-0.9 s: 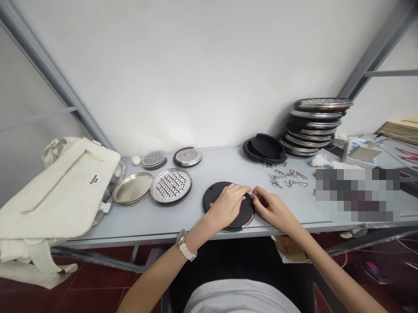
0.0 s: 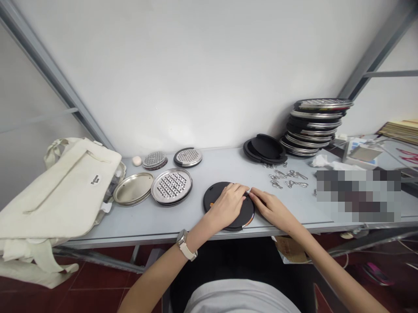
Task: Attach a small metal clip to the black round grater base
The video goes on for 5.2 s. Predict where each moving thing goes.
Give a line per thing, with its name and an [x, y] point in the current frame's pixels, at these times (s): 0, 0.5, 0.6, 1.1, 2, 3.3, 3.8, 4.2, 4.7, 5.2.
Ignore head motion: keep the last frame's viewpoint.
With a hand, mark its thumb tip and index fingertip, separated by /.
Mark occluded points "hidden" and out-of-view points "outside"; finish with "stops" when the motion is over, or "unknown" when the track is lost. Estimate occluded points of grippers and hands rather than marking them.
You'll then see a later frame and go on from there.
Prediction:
right hand: [251, 194]/[250, 202] [251, 195]/[255, 203] [252, 195]/[256, 203] [252, 194]/[254, 202] [252, 193]/[255, 202] [252, 196]/[259, 206] stops

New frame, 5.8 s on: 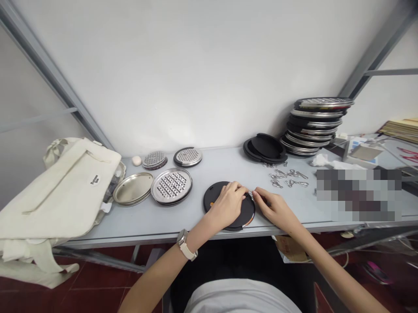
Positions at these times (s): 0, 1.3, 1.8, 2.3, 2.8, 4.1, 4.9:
right hand: [253, 194]/[260, 205] [251, 194]/[259, 204] [250, 196]/[258, 205] [250, 196]/[255, 205] [251, 196]/[256, 205] [251, 196]/[252, 202] [251, 195]/[251, 202]

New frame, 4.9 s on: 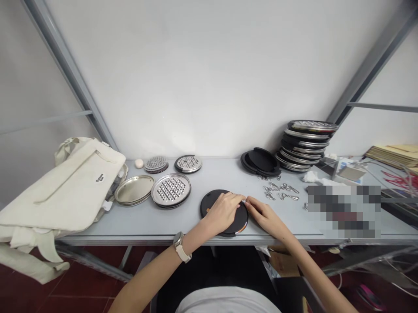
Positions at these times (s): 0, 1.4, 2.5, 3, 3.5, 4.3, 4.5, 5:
right hand: [245, 203]/[245, 210] [245, 202]/[246, 214] [248, 201]/[254, 211] stops

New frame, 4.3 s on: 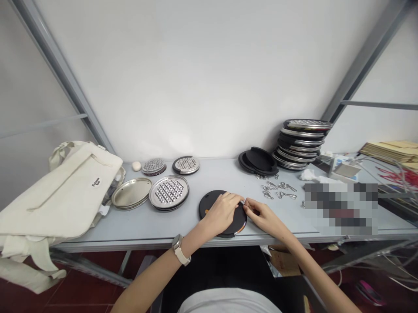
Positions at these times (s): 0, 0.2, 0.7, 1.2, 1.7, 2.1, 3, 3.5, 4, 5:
left hand: [236, 204]/[246, 203] [237, 204]/[246, 204] [237, 205]/[248, 204] [236, 205]/[247, 203] [238, 204]/[246, 200] [235, 204]/[247, 201] [233, 203]/[244, 200] [235, 205]/[247, 203] [237, 206]/[245, 201] [236, 205]/[249, 194]
right hand: [244, 207]/[251, 214] [244, 206]/[251, 214] [245, 204]/[253, 214] [248, 201]/[256, 212] [244, 205]/[249, 215] [243, 205]/[246, 214] [243, 204]/[249, 214] [243, 205]/[240, 211] [242, 205]/[245, 215] [243, 204]/[246, 215]

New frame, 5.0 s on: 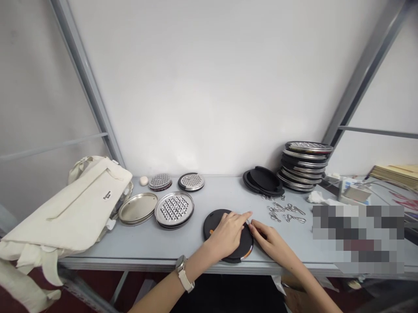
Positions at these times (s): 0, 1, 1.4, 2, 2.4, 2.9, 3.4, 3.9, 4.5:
left hand: [242, 226]/[254, 214] [241, 226]/[255, 212] [241, 225]/[255, 215] [242, 226]/[256, 217] [242, 225]/[255, 217] [245, 227]/[255, 221] [245, 226]/[250, 219] [244, 225]/[250, 221] [244, 226]/[249, 225]

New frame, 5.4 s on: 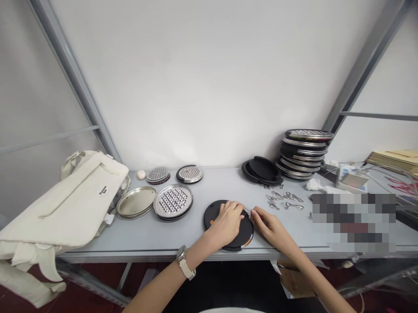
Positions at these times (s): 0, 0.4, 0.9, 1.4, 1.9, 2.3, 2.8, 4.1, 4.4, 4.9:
small metal clip: [248, 211] [248, 212] [248, 212] [248, 211] [249, 211] [248, 211] [248, 211] [246, 209] [246, 209] [241, 204]
left hand: [242, 215]/[247, 215] [242, 215]/[247, 215] [243, 215]/[247, 214] [242, 215]/[248, 211] [243, 215]/[249, 211] [243, 215]/[249, 211] [243, 215]/[248, 211] [243, 214]/[244, 210] [239, 214]/[242, 212] [234, 208]/[238, 203]
right hand: [252, 212]/[255, 223] [252, 212]/[256, 223] [252, 212]/[255, 221] [252, 212]/[254, 221] [253, 211]/[255, 220] [252, 212]/[254, 221] [252, 212]/[254, 222] [250, 212]/[254, 221] [249, 211]/[254, 221] [244, 207]/[250, 216]

